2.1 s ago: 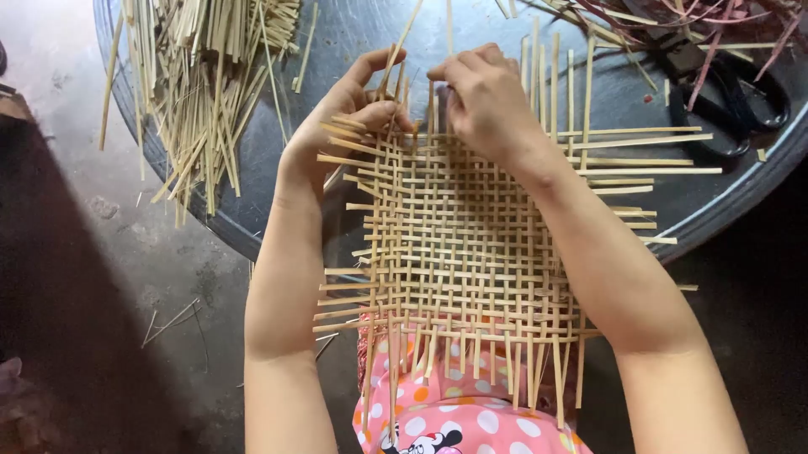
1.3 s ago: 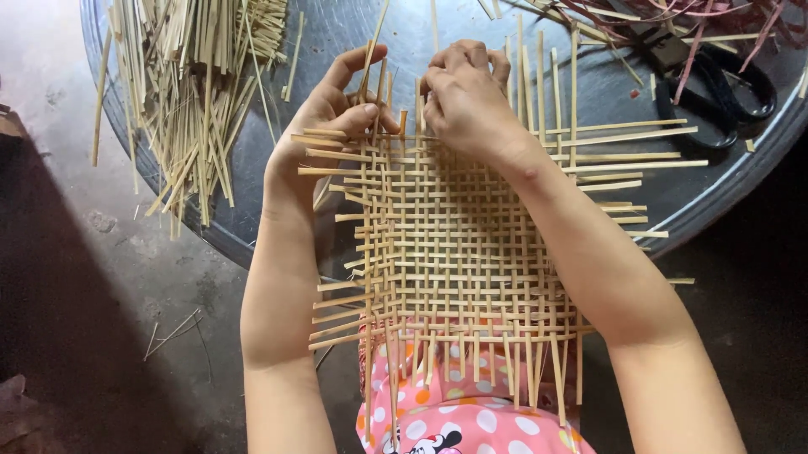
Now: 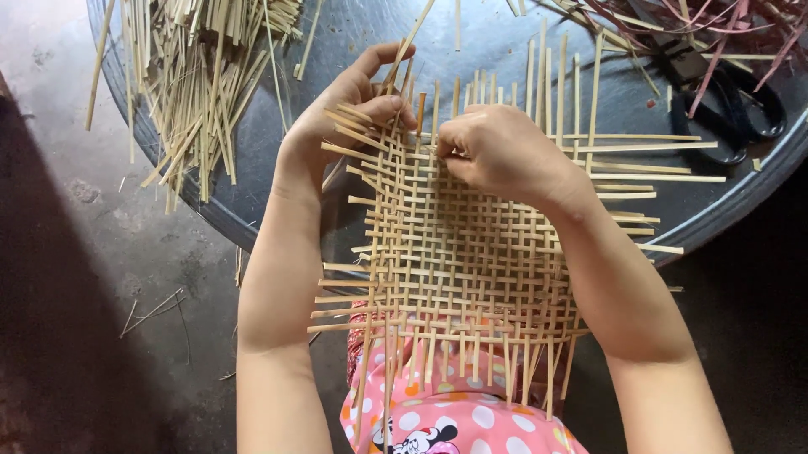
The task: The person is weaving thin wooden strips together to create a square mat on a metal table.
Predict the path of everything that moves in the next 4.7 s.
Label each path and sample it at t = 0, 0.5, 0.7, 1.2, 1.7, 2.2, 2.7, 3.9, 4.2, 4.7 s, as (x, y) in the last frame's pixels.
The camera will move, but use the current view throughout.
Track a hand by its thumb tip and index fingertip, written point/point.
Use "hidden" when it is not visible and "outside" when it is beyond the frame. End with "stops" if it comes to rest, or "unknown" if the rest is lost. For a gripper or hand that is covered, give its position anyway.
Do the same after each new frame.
right hand: (450, 164)/(450, 164) (499, 73)/(474, 62) (482, 81)/(472, 69) (493, 82)/(478, 74) (486, 79)/(476, 75) (487, 82)/(477, 73) (462, 91)/(465, 82) (475, 159)/(469, 177) (503, 87)/(478, 76) (491, 66)/(490, 65)

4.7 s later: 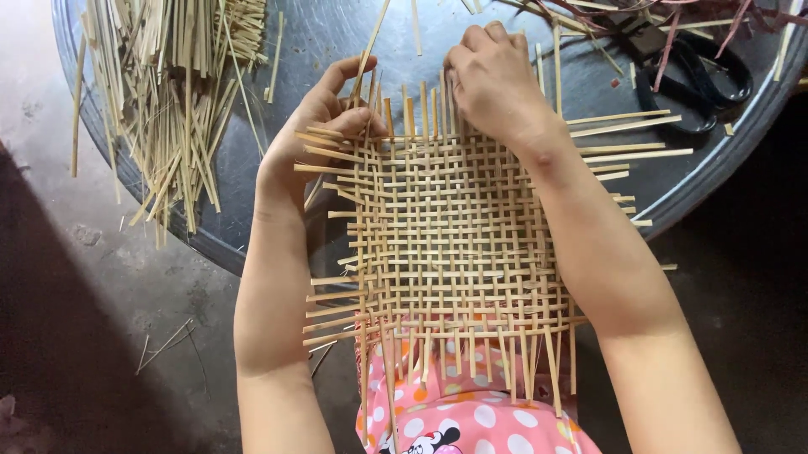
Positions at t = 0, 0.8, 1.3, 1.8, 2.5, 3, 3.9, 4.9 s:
right hand: (452, 69)/(452, 68) (465, 106)/(451, 99) (461, 156)/(464, 185) (487, 77)/(465, 78) (490, 82)/(458, 84) (468, 67)/(456, 71) (472, 106)/(465, 115) (532, 86)/(502, 66)

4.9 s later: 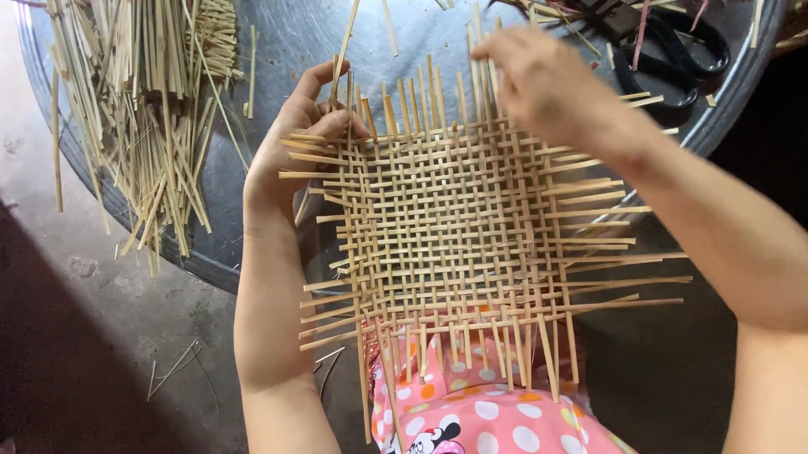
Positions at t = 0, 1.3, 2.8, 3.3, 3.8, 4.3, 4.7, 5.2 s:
left hand: (347, 114)/(351, 70) (350, 111)/(356, 65) (347, 114)/(352, 70) (349, 109)/(356, 67) (351, 109)/(353, 61) (343, 103)/(340, 51) (353, 104)/(350, 54) (355, 109)/(354, 64)

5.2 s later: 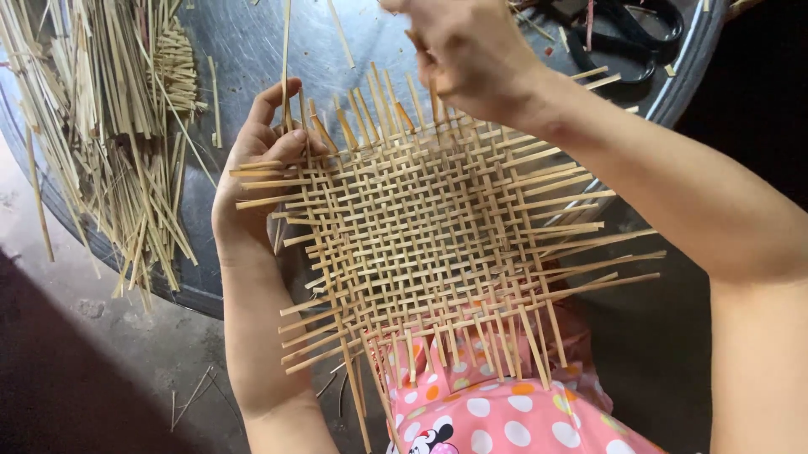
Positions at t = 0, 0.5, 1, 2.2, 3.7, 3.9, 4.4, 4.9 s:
right hand: (435, 46)/(399, 29) (463, 101)/(444, 103) (470, 146)/(462, 148) (465, 41)/(456, 53) (497, 133)/(490, 137) (504, 139)/(492, 151) (496, 74)/(489, 48) (443, 253)/(435, 192)

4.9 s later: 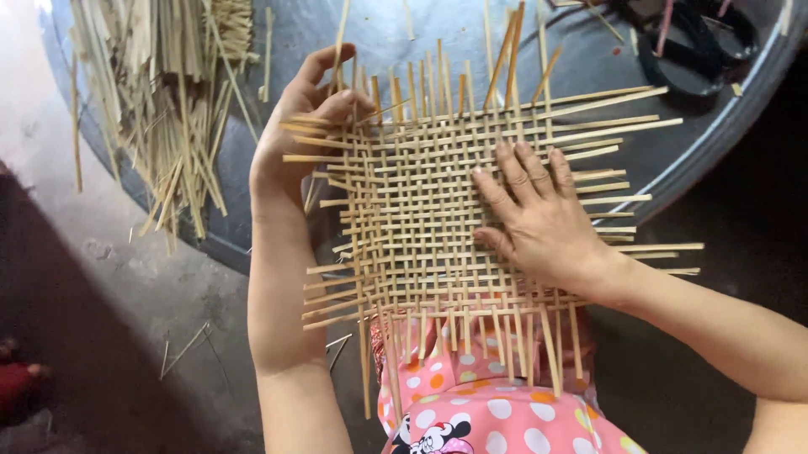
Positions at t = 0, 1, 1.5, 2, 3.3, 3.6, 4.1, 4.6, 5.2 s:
left hand: (353, 94)/(354, 55) (349, 102)/(352, 63) (346, 103)/(353, 68) (349, 108)/(350, 90) (330, 134)/(330, 122) (263, 94)/(282, 99) (273, 88)/(279, 74) (347, 98)/(356, 96) (349, 112)/(359, 117)
right hand: (476, 233)/(476, 171) (386, 97)/(370, 96) (391, 106)/(374, 104) (360, 98)/(353, 61) (390, 122)/(392, 132) (389, 110)/(389, 121) (377, 106)/(376, 114) (383, 103)/(373, 103) (388, 117)/(375, 109)

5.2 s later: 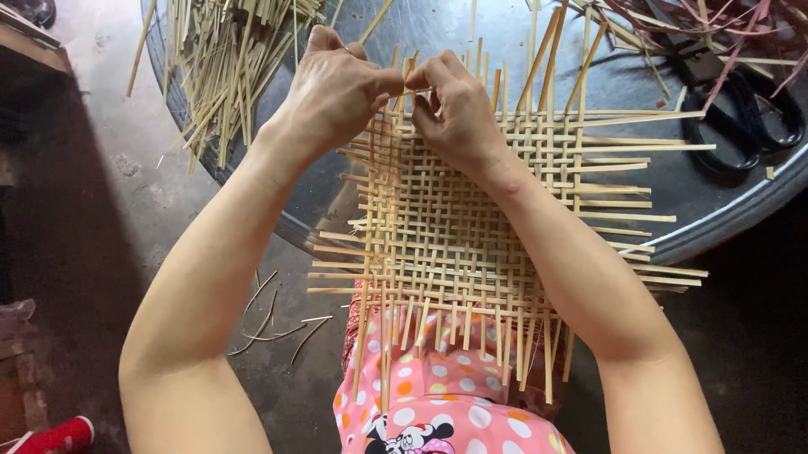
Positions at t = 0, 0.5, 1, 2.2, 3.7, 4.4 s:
left hand: (383, 97)/(391, 102) (379, 101)/(394, 115) (380, 110)/(386, 110) (373, 109)/(368, 114) (353, 111)/(372, 104) (376, 99)/(379, 106)
right hand: (419, 101)/(410, 89) (421, 112)/(412, 106) (420, 81)/(398, 47) (427, 126)/(426, 133) (408, 143)/(396, 137) (406, 101)/(399, 93)

